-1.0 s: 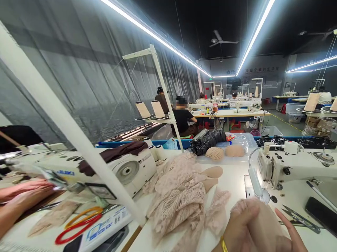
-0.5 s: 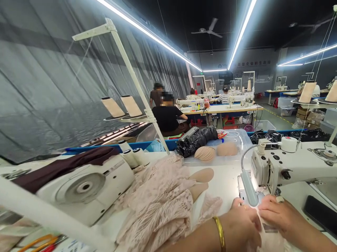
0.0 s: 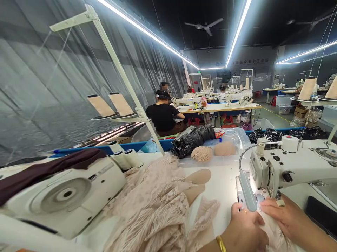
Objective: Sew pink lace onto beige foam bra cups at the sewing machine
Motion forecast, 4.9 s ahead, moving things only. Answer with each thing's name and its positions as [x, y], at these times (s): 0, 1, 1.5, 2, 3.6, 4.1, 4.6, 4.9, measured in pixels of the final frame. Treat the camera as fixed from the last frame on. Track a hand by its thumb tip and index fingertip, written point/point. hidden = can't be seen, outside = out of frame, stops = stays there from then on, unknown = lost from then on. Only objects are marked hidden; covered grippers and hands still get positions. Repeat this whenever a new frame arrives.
pink lace bra cup assembly: [273, 231] [263, 232] [261, 232] [261, 225] [260, 215] [258, 213] stops
left hand: outside/[262, 231] [248, 226]/[248, 227] [243, 225]/[246, 224] [243, 220]/[249, 218] unknown

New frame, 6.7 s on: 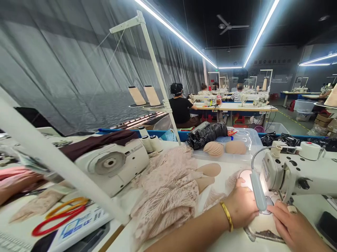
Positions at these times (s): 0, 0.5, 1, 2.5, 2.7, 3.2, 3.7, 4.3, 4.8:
pink lace bra cup assembly: [250, 185] [244, 178] stops
pink lace piece: [213, 200] [213, 200] [225, 238] [241, 246] outside outside outside [256, 228] [261, 224]
beige foam bra cup: [205, 182] [205, 182] [205, 182] [218, 194] [240, 223] outside outside [257, 231] [262, 225]
left hand: [258, 215]/[255, 212] [227, 178]/[226, 179] [227, 217]/[222, 221] [213, 179]/[220, 182] [236, 207]/[235, 212] outside/[264, 215] outside [248, 231]/[248, 230] [254, 224]/[250, 228]

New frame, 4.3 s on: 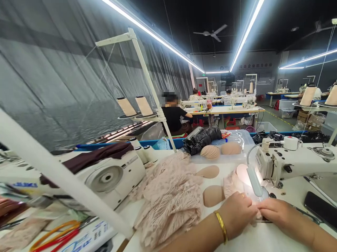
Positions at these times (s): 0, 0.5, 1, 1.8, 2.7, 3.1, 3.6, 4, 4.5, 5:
pink lace piece: [255, 216] [259, 212] [261, 213] [261, 212] [261, 217] [262, 216] [264, 213] [263, 212] [263, 212] [261, 211]
beige foam bra cup: [256, 217] [260, 211] [262, 211] [261, 211] [261, 214] [261, 213] [264, 210] stops
left hand: [249, 220]/[248, 219] [253, 213]/[250, 216] [254, 213]/[252, 217] [257, 218]/[255, 220] [258, 221]/[251, 226] [260, 222]/[253, 226] [258, 220]/[254, 225] [258, 214]/[256, 220] [259, 214]/[256, 219] [259, 203]/[255, 203]
right hand: [263, 210]/[256, 216] [272, 215]/[266, 222] [274, 217]/[266, 225] [264, 204]/[256, 199] [261, 204]/[259, 210] [268, 203]/[261, 204] [274, 209]/[273, 215] [274, 222]/[268, 230] [274, 219]/[265, 223] [273, 205]/[258, 201]

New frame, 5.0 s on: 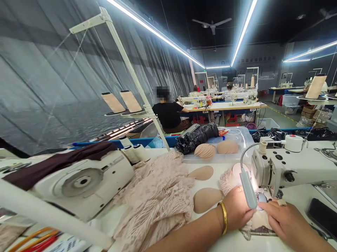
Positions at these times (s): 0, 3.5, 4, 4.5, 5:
pink lace piece: [258, 219] hidden [223, 204] stops
metal thread snips: [298, 223] [298, 223] [300, 225] [302, 226] [292, 229]
left hand: [256, 211]/[252, 210] [260, 193]/[263, 199] [270, 205]/[271, 209] [266, 239]/[262, 236] [251, 211]/[259, 207]

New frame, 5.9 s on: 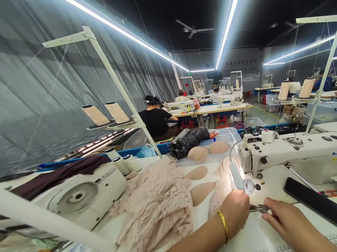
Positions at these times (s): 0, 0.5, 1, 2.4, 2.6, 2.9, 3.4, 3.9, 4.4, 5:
pink lace piece: [217, 202] [217, 202] [217, 202] [217, 202] [217, 202] [217, 202] [224, 218] [240, 201] [244, 206] [247, 205]
beige foam bra cup: hidden [237, 220] [237, 220] [237, 220] [237, 220] [237, 220] [233, 217] [241, 203] [245, 206] [248, 205]
metal thread snips: [259, 209] [266, 193] hidden [284, 197] stops
left hand: [246, 206]/[247, 212] [242, 191]/[243, 196] [244, 186]/[242, 193] [244, 185]/[245, 193] [245, 184]/[245, 193] [244, 185]/[245, 192] [235, 196]/[235, 198] [236, 212]/[233, 208] [239, 207]/[236, 207] [240, 204]/[243, 203]
right hand: [265, 211]/[267, 213] [267, 195]/[267, 197] [252, 181]/[252, 185] [249, 185]/[252, 188] [249, 185]/[254, 190] [248, 185]/[255, 191] unknown

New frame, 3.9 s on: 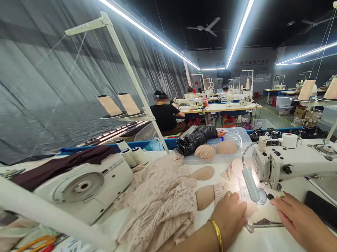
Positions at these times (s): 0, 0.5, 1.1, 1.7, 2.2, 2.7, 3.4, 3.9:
pink lace piece: [247, 209] [253, 215] [257, 215] [258, 215] [257, 218] [258, 215] [258, 213] [258, 210]
beige foam bra cup: [250, 211] [254, 216] [258, 215] [259, 215] [258, 218] [259, 215] [259, 214] [260, 212]
left hand: [244, 223]/[241, 217] [249, 217]/[246, 217] [251, 214]/[254, 214] [252, 216]/[254, 216] [253, 217]/[256, 215] [255, 208]/[257, 205] [257, 205]/[255, 203] [235, 202]/[244, 197]
right hand: [281, 210]/[270, 207] [270, 219]/[260, 225] [268, 221]/[260, 228] [272, 223]/[263, 228] [270, 218]/[259, 220] [267, 208]/[257, 206] [268, 205]/[261, 206] [278, 203]/[272, 200]

